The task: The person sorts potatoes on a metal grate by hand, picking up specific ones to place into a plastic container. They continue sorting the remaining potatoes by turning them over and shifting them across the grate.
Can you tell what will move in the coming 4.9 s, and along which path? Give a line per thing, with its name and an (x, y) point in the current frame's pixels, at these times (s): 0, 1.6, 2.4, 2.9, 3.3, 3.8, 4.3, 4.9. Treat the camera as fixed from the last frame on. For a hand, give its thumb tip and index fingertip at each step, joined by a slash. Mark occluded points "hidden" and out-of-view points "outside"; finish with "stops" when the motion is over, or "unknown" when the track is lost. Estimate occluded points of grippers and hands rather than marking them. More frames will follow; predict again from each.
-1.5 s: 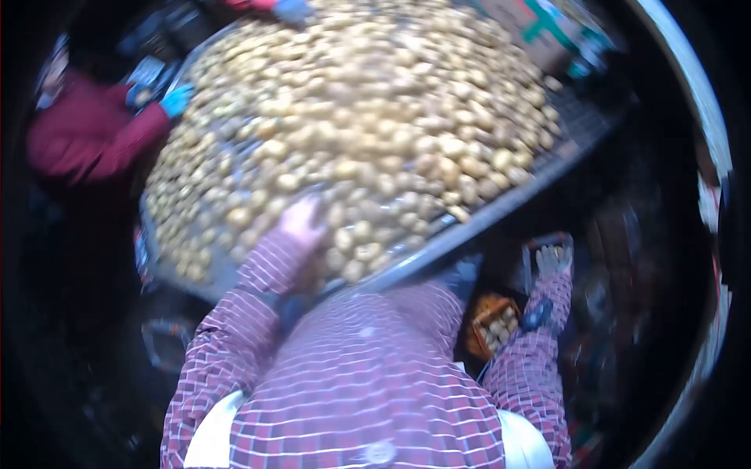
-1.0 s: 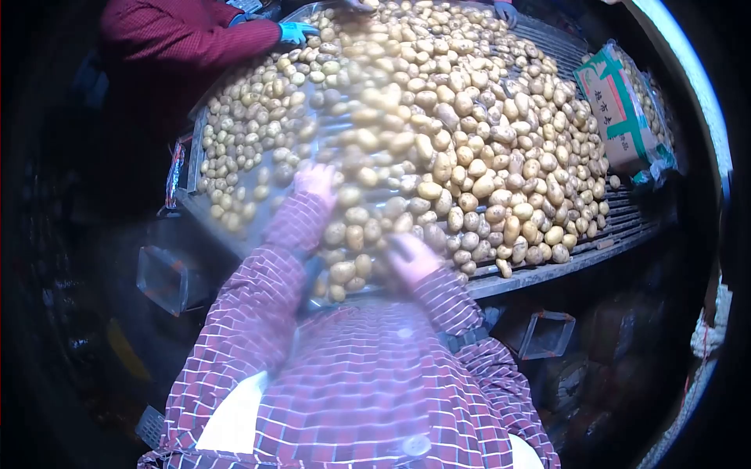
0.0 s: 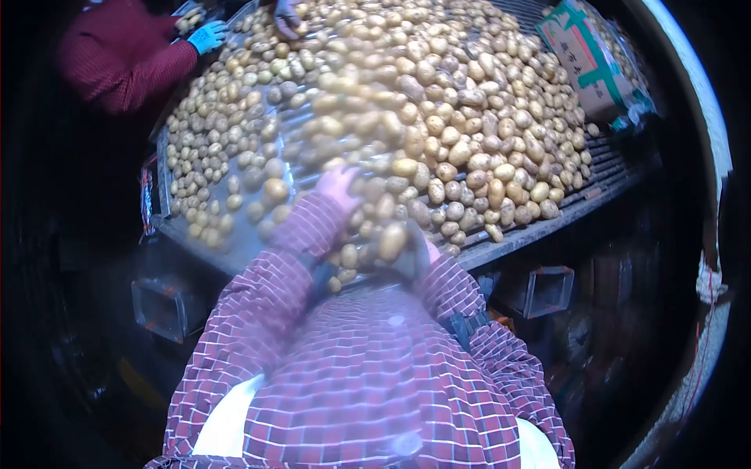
handful of potatoes: hidden (315, 275) (260, 326) hidden hidden hidden hidden hidden
handful of potatoes: hidden hidden hidden hidden (363, 241) (340, 230) (322, 222) (238, 346)
left hand: (359, 200)/(356, 168) (237, 320)/(230, 313) (236, 332)/(248, 310) (233, 333)/(221, 329) (283, 270)/(274, 246) (322, 236)/(318, 218) (329, 225)/(314, 212) (229, 341)/(227, 336)
right hand: (411, 212)/(375, 213) (312, 297)/(305, 273) (305, 313)/(291, 288) (344, 268)/(336, 254) (372, 238)/(365, 220) (335, 223)/(325, 209) (334, 227)/(321, 206) (224, 355)/(216, 330)

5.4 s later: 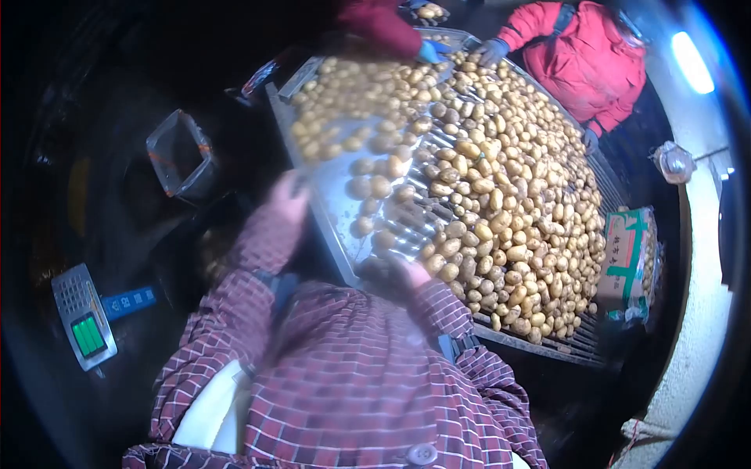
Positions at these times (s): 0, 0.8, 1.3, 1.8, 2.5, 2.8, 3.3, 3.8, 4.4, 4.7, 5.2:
handful of potatoes: hidden (358, 190) (357, 191) (222, 237) hidden hidden hidden hidden hidden hidden hidden
handful of potatoes: hidden hidden hidden hidden (437, 245) (457, 216) (205, 242) hidden hidden hidden hidden
handful of potatoes: hidden hidden hidden hidden (413, 197) (413, 197) (413, 197) (384, 186) (340, 170) (230, 228) hidden
left hand: (307, 194)/(305, 177) (360, 189)/(358, 171) (360, 185)/(367, 180) (217, 216)/(210, 217) (413, 160)/(411, 136) (330, 120)/(328, 116) (195, 225)/(207, 229) (350, 163)/(351, 141) (317, 161)/(331, 159) (216, 209)/(227, 209) (306, 136)/(303, 124)
right hand: (372, 280)/(372, 262) (391, 161)/(393, 150) (368, 195)/(370, 166) (437, 178)/(442, 168) (431, 245)/(434, 226) (468, 203)/(458, 201) (350, 217)/(342, 208) (398, 202)/(399, 188) (348, 190)/(353, 161) (316, 215)/(313, 196) (418, 205)/(416, 195)

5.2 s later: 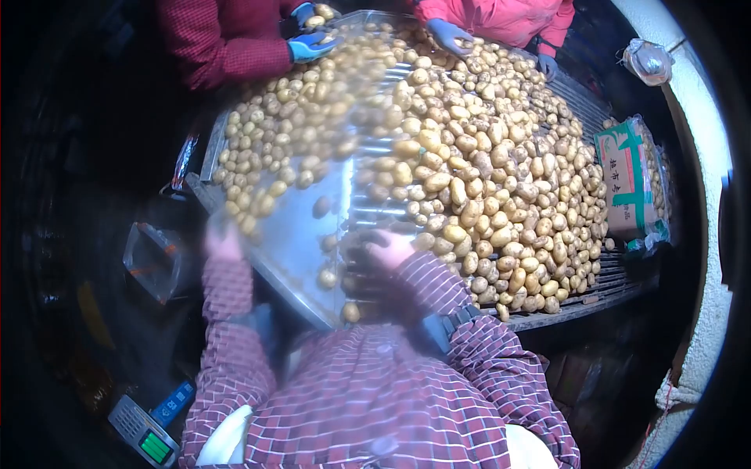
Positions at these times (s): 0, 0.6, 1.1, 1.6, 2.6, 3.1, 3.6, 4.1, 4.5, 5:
handful of potatoes: hidden (374, 182) (362, 208) (332, 219) (241, 281) (217, 332) hidden hidden hidden hidden
large yellow potato: (407, 149) (407, 149) (428, 141) (381, 197) hidden hidden hidden hidden hidden hidden
left hand: (234, 222)/(226, 210) (346, 180)/(344, 165) (362, 192)/(374, 188) (342, 207)/(357, 201) (234, 294)/(233, 284) (202, 330)/(204, 328) (257, 231)/(233, 215) stops
right hand: (367, 244)/(363, 230) (388, 186)/(395, 172) (439, 136)/(445, 126) (378, 200)/(396, 182) (375, 163)/(380, 156) (302, 259)/(302, 232) (492, 251)/(516, 236) (496, 247)/(516, 229) (496, 245)/(516, 228) (497, 251)/(517, 232)

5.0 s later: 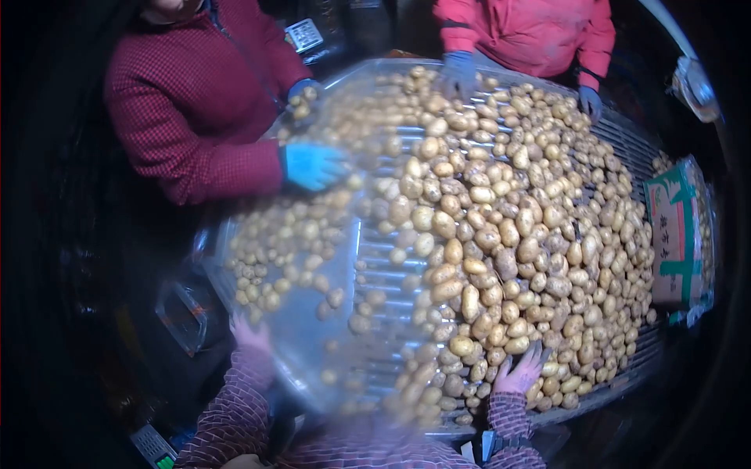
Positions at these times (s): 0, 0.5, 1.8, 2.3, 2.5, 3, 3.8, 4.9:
left hand: (264, 324)/(246, 310) (267, 324)/(247, 308) (291, 197)/(284, 188) (308, 216)/(307, 198) (284, 263)/(283, 242) (217, 334)/(231, 326) (418, 386)/(432, 360) (319, 346)/(318, 328)
right hand: (509, 360)/(536, 341) (509, 361)/(534, 344) (511, 360)/(535, 342) (511, 360)/(534, 343) (512, 360)/(534, 343) (511, 356)/(534, 340) (460, 395)/(483, 378) (447, 411)/(457, 398)

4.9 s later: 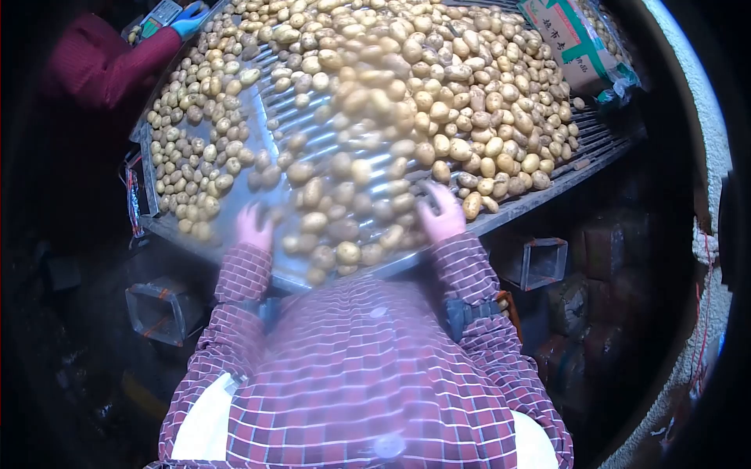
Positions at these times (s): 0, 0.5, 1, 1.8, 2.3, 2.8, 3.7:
handful of potatoes: hidden hidden (267, 177) (193, 313) hidden hidden hidden
handful of potatoes: hidden hidden (394, 174) (331, 178) hidden hidden hidden
left hand: (269, 220)/(260, 201) (327, 197)/(324, 178) (263, 184)/(266, 176) (174, 312)/(182, 297) (221, 342)/(221, 338) (322, 237)/(314, 206) (299, 259)/(301, 236)
right hand: (418, 203)/(419, 186) (390, 213)/(388, 196) (382, 163)/(381, 161) (323, 180)/(311, 148) (250, 252)/(248, 235) (420, 261)/(422, 240) (423, 192)/(409, 180)

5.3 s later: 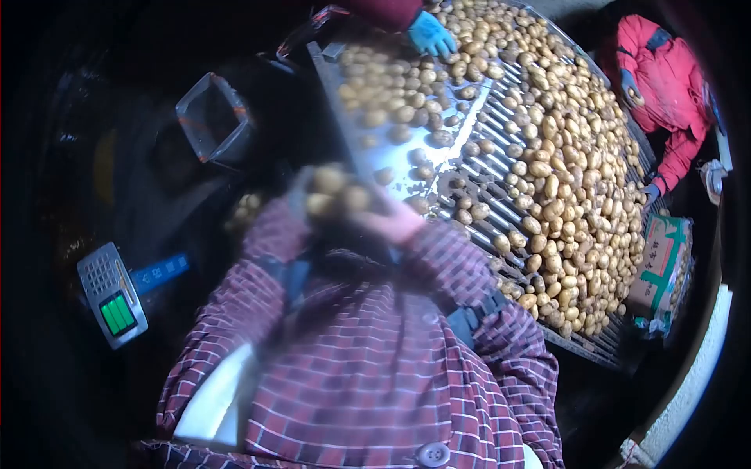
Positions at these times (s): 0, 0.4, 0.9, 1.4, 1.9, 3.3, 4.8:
handful of potatoes: hidden hidden hidden (408, 230) (435, 237) (438, 226) (467, 250)
left hand: (312, 176)/(336, 172) (270, 200)/(263, 192) (420, 217)/(435, 206) (420, 227)/(429, 220) (447, 221)/(455, 234) (447, 217)/(451, 223) (479, 253)/(477, 255)
right hand: (353, 217)/(354, 182) (448, 233)/(449, 220) (491, 294)/(495, 286) (451, 274)/(464, 262) (509, 272)/(512, 264) (451, 240)/(456, 217) (526, 293)/(538, 301)

